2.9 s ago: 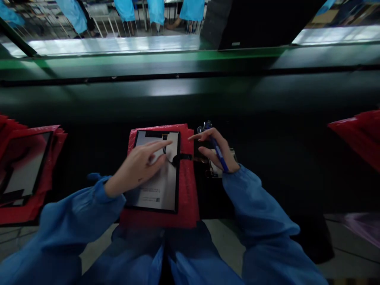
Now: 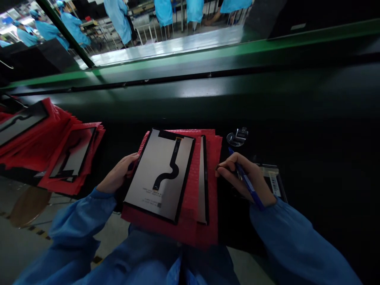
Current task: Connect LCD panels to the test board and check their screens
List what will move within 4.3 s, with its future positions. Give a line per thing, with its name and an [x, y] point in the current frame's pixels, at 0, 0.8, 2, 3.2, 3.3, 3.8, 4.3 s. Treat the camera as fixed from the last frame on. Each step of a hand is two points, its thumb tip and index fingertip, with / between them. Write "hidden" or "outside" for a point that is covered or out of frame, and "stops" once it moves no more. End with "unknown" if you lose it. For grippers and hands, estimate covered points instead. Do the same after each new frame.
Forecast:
blue pen: [246, 179] [243, 179] [206, 222] [230, 172] [232, 173] [233, 177] [232, 179]
LCD panel with flex cable: [160, 175] [123, 165] stops
red bubble-wrap sleeve: [161, 184] [123, 170] [123, 165] stops
LCD panel with flex cable: [202, 180] [202, 180] [181, 171] stops
test board ribbon cable: [221, 167] [219, 169] [203, 170] [212, 166] [213, 167] [212, 173] [211, 174]
left hand: [143, 156]/[142, 161] [116, 156]/[112, 157] [181, 145]/[181, 154] [203, 163]/[201, 175] [206, 162]/[205, 173] [206, 169]/[204, 176] [204, 169]/[205, 176]
right hand: [217, 168]/[231, 172] [216, 168]/[227, 170] [175, 199]/[185, 212] [208, 159]/[223, 162] [208, 162]/[224, 165] [209, 166]/[225, 171] [209, 167]/[223, 173]

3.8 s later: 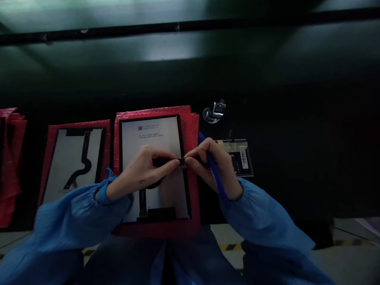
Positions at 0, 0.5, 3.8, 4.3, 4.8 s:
blue pen: [213, 168] [211, 170] [251, 155] [248, 156] [246, 165]
LCD panel with flex cable: [154, 169] [155, 169] hidden hidden [145, 141]
test board ribbon cable: [189, 162] [188, 162] [202, 154] [202, 154] hidden
right hand: [184, 158]/[204, 161] [184, 158]/[201, 164] [238, 142]/[232, 142] [235, 144]/[231, 143] [223, 148]/[224, 139]

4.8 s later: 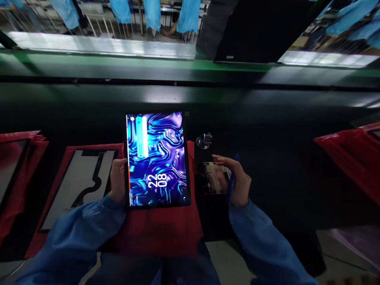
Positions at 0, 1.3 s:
blue pen: [232, 179] [187, 149]
right hand: [215, 166]/[215, 160] [163, 135]/[175, 143]

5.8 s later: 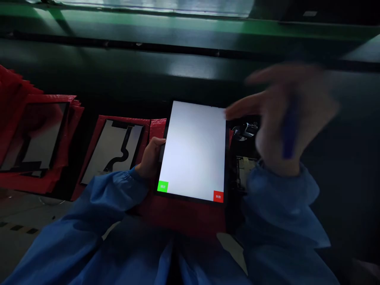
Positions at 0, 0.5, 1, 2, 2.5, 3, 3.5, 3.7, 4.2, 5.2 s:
blue pen: [290, 123] [224, 169] [282, 177] [279, 176] [242, 187] [240, 147] [283, 155] [283, 155] [256, 168] [248, 175]
LCD panel with flex cable: [193, 152] [194, 151] [187, 152] [179, 154] [186, 134] [176, 152] [167, 167] [169, 164] [179, 170] [179, 169]
test board ribbon cable: hidden hidden hidden hidden hidden hidden hidden hidden [236, 167] [229, 173]
left hand: [167, 138]/[174, 140] [166, 143]/[171, 144] [166, 143]/[161, 147] [157, 145]/[152, 145] unknown
right hand: [264, 90]/[240, 82] [210, 168]/[196, 163] [267, 166]/[260, 164] [270, 165]/[263, 160] [214, 176]/[219, 162] [221, 143]/[246, 101] [258, 147]/[267, 145] [262, 148]/[270, 147] [232, 164]/[246, 163] [225, 172]/[236, 171]

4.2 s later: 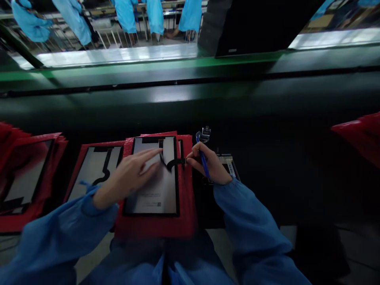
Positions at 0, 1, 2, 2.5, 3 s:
blue pen: [203, 158] [198, 165] [200, 163] [202, 162] [203, 161]
LCD panel with flex cable: [153, 176] [153, 175] [158, 179] [149, 173] [99, 173]
red bubble-wrap sleeve: [153, 188] [153, 188] [153, 188] [143, 180] [96, 184]
left hand: [154, 162]/[160, 149] [182, 168]/[180, 171] [124, 174]/[125, 180] [125, 179]/[122, 180] [82, 170]/[79, 173]
right hand: [186, 159]/[197, 157] [181, 167]/[191, 164] [181, 168]/[193, 165] unknown

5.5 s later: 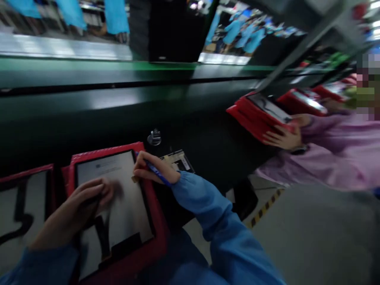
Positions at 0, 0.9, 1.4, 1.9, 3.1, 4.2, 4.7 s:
blue pen: [156, 171] [148, 184] [154, 182] [155, 182] [154, 185] [121, 247] hidden
LCD panel with flex cable: [113, 210] [108, 196] [108, 196] [110, 196] [110, 198] [93, 217] hidden
test board ribbon cable: [138, 178] [136, 186] [133, 179] [134, 181] [135, 186] [131, 184] hidden
left hand: [110, 184]/[107, 194] [133, 189]/[137, 190] [123, 183]/[125, 189] [126, 185]/[129, 187] [129, 189]/[133, 191] [79, 177]/[61, 200] [96, 182]/[115, 193]
right hand: [133, 172]/[146, 165] [129, 180]/[142, 180] [131, 182]/[134, 187] [131, 182]/[137, 188] [131, 187]/[135, 192] [115, 252]/[96, 232] unknown

